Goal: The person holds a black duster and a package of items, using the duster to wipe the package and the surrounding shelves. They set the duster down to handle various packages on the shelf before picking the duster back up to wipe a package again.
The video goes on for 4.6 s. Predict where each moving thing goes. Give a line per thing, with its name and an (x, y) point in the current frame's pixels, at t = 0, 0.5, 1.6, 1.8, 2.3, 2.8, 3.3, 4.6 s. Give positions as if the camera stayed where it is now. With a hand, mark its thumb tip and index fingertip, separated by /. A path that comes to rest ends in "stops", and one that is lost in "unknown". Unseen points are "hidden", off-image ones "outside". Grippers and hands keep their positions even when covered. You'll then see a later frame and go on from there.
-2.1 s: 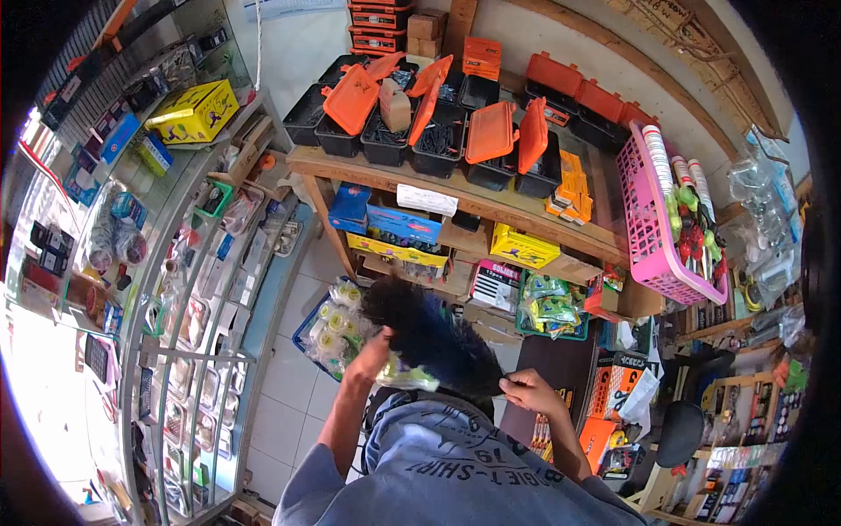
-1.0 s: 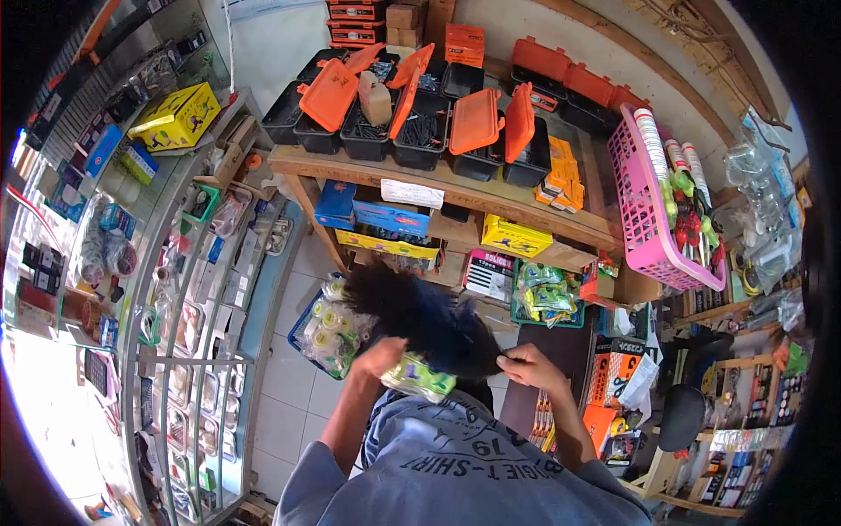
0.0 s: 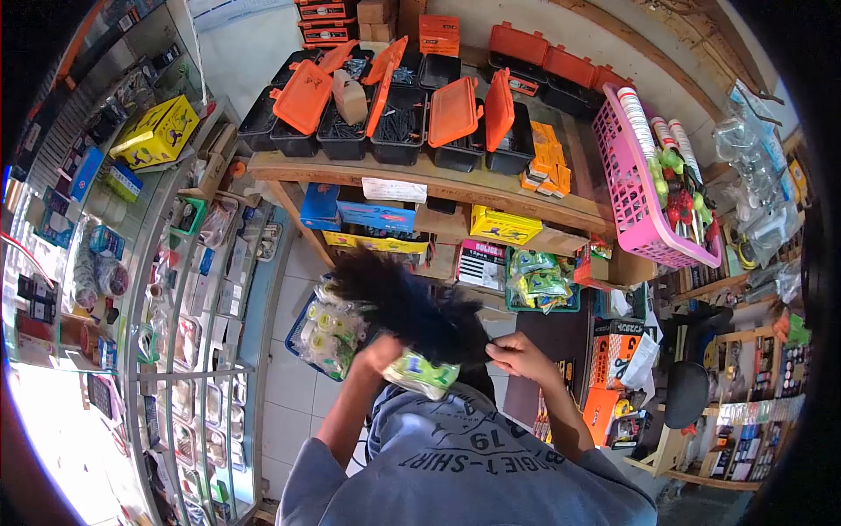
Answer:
black feather duster: (413, 309) (415, 316) (390, 344) (384, 349) (385, 361) (441, 293) (436, 307) (402, 353)
green-topped packet of yellow items: (422, 363) (337, 285) (341, 274) (339, 276) (334, 281) (365, 312) (365, 313) (336, 322)
left hand: (397, 329)/(407, 321) (308, 282)/(333, 264) (305, 289)/(320, 266) (308, 292)/(322, 273) (305, 295)/(318, 279) (331, 285)/(354, 279) (330, 287)/(357, 282) (297, 314)/(320, 307)
right hand: (487, 347)/(505, 364) (475, 364)/(488, 382) (462, 378)/(475, 390) (460, 379)/(472, 390) (460, 378)/(475, 390) (503, 349)/(523, 365) (506, 351)/(527, 363) (489, 346)/(508, 352)

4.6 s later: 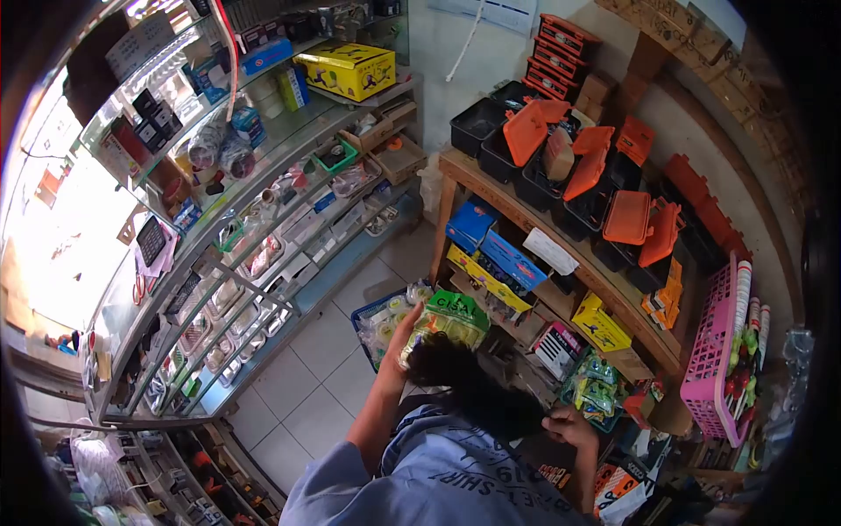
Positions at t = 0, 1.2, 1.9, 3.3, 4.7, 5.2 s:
black feather duster: (473, 385) (443, 334) (433, 332) (371, 370) (484, 375) (511, 420)
green-topped packet of yellow items: (444, 329) (395, 328) (380, 326) (447, 347) (466, 295) (545, 348)
left hand: (415, 302)/(438, 309) (408, 333)/(414, 323) (385, 326)/(397, 319) (451, 367)/(454, 345) (435, 299)/(475, 290) (515, 352)/(550, 327)
right hand: (546, 418)/(557, 431) (493, 391)/(504, 408) (491, 385)/(503, 398) (447, 402)/(456, 393) (517, 448)/(522, 431) (533, 484)/(535, 472)

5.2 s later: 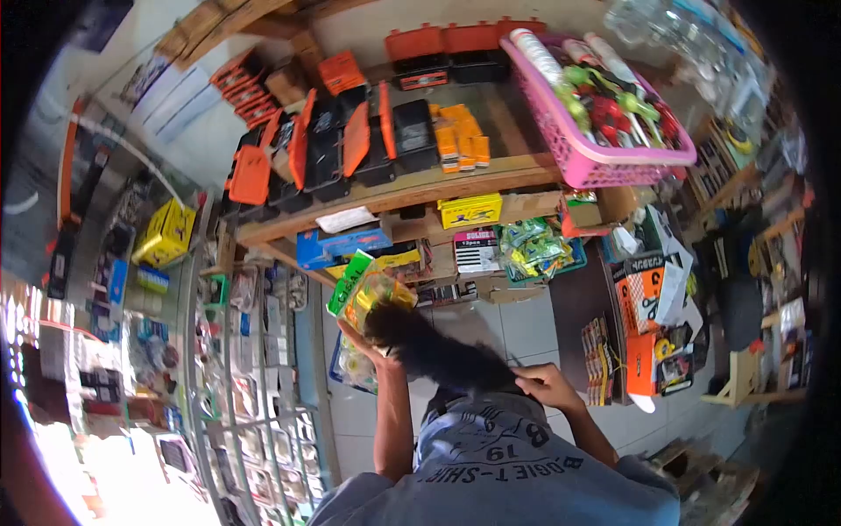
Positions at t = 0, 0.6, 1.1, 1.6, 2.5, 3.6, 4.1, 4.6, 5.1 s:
black feather duster: (440, 352) (496, 331) (541, 325) (560, 345) (549, 327) (545, 329) (560, 331) stops
green-topped packet of yellow items: (371, 295) (422, 309) (475, 300) (486, 310) (510, 342) (503, 365) (508, 365) stops
left hand: (340, 323)/(367, 276) (388, 323)/(410, 285) (443, 288)/(477, 276) (461, 294)/(488, 290) (488, 309)/(511, 304) (482, 340)/(488, 340) (484, 336)/(497, 337) (498, 337)/(507, 337) (495, 341)/(508, 340)
right hand: (518, 380)/(512, 369) (551, 385)/(545, 373) (596, 370)/(588, 361) (623, 363)/(615, 359) (597, 375)/(591, 362) (603, 365)/(596, 353) (614, 365)/(609, 354) stops

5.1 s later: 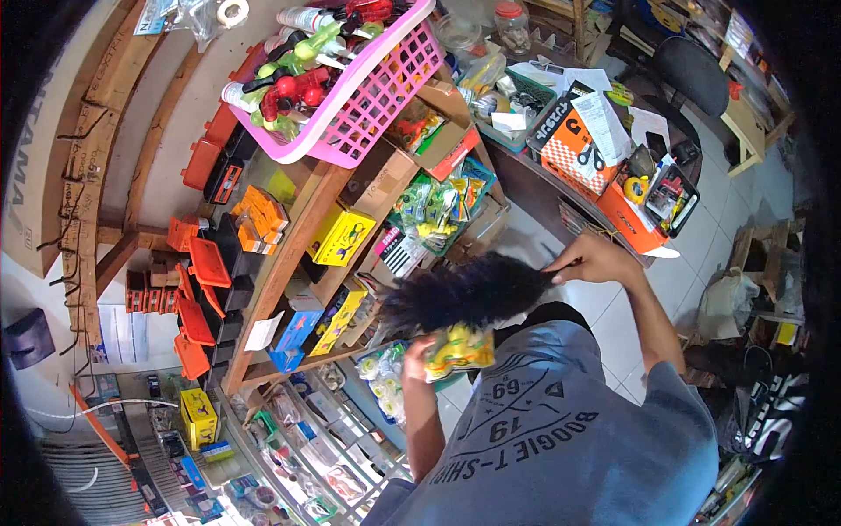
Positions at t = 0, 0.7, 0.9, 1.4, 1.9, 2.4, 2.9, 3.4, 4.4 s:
black feather duster: (467, 293) (438, 312) (449, 300) (435, 311) (437, 307) (502, 251) (457, 307) (475, 220) (437, 274)
green-topped packet of yellow items: (457, 346) (491, 338) (457, 346) (467, 347) (461, 345) (427, 321) (469, 347) (384, 302) (390, 299)
left hand: (423, 343)/(438, 331) (474, 335)/(484, 332) (425, 341)/(439, 334) (441, 348)/(450, 335) (438, 338)/(433, 316) (391, 329)/(404, 309) (437, 354)/(449, 337) (361, 311)/(371, 284) (353, 300)/(371, 274)
right hand: (559, 285)/(547, 271) (524, 294)/(522, 288) (534, 288)/(536, 285) (523, 296)/(539, 299) (524, 296)/(539, 301) (581, 260)/(602, 269) (538, 293)/(553, 297) (551, 270)/(562, 282) (528, 312)/(531, 309)

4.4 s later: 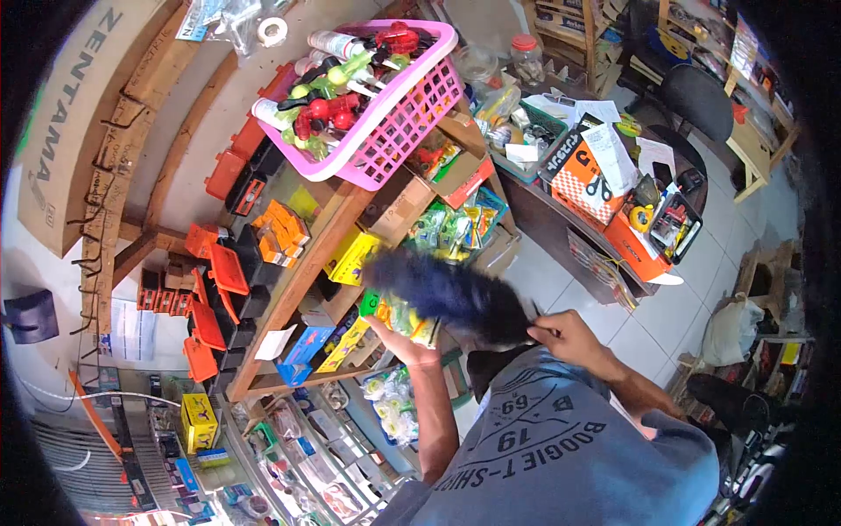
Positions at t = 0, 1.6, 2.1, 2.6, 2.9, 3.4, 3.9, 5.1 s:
black feather duster: (449, 293) (436, 309) (447, 313) (482, 283) (579, 193) (573, 155) stops
green-topped packet of yellow items: (403, 317) (405, 337) (387, 329) (388, 338) (421, 363) (425, 372) (438, 333) (450, 162)
left hand: (368, 315)/(387, 292) (370, 337)/(388, 308) (353, 342)/(368, 313) (371, 343)/(380, 324) (408, 367)/(416, 352) (418, 376)/(422, 362) (431, 340)/(437, 331) (441, 168)/(445, 166)
right hand: (534, 333)/(537, 331) (525, 332)/(544, 338) (525, 339)/(536, 342) (559, 310)/(571, 323) (586, 246)/(584, 262) (575, 204)/(587, 190) (566, 227)/(571, 215) (518, 249)/(512, 244)

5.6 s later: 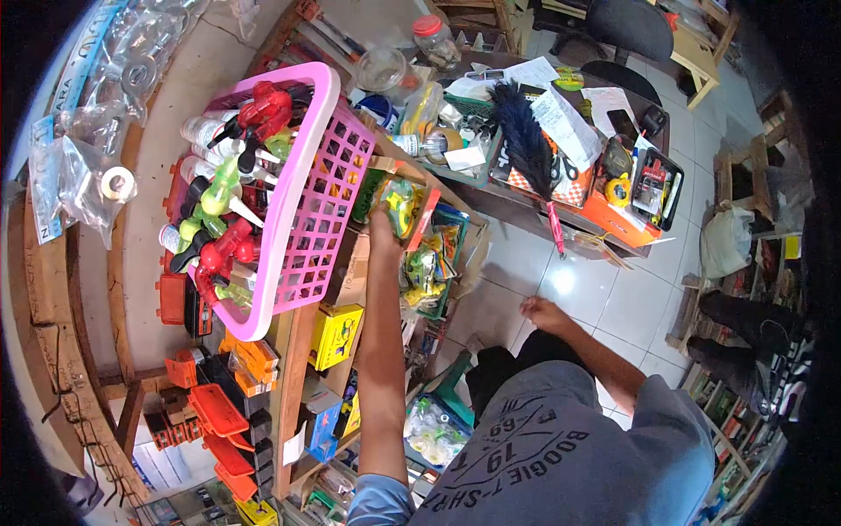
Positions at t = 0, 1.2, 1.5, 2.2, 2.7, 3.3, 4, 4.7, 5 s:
black feather duster: (526, 142) (526, 142) (526, 142) (526, 142) (525, 142) (457, 325) (448, 394) (423, 339) (426, 379)
green-topped packet of green items: hidden (411, 269) (402, 279) (462, 339) (449, 378) (410, 392) (355, 402) (346, 417) (342, 421)
left hand: (389, 200)/(400, 194) (459, 409)/(448, 404) (476, 429)/(468, 426) (443, 354)/(458, 337) (439, 393)/(447, 376) (399, 415)/(402, 395) (350, 427)/(349, 404) (342, 444)/(337, 422) (339, 450)/(337, 425)
right hand: (523, 314)/(520, 310) (423, 262)/(437, 261) (414, 271)/(426, 266) (511, 335)/(509, 336) (546, 215)/(549, 219) (567, 349)/(554, 352) (551, 375)/(535, 363) (540, 371)/(524, 360) (541, 372)/(525, 365)

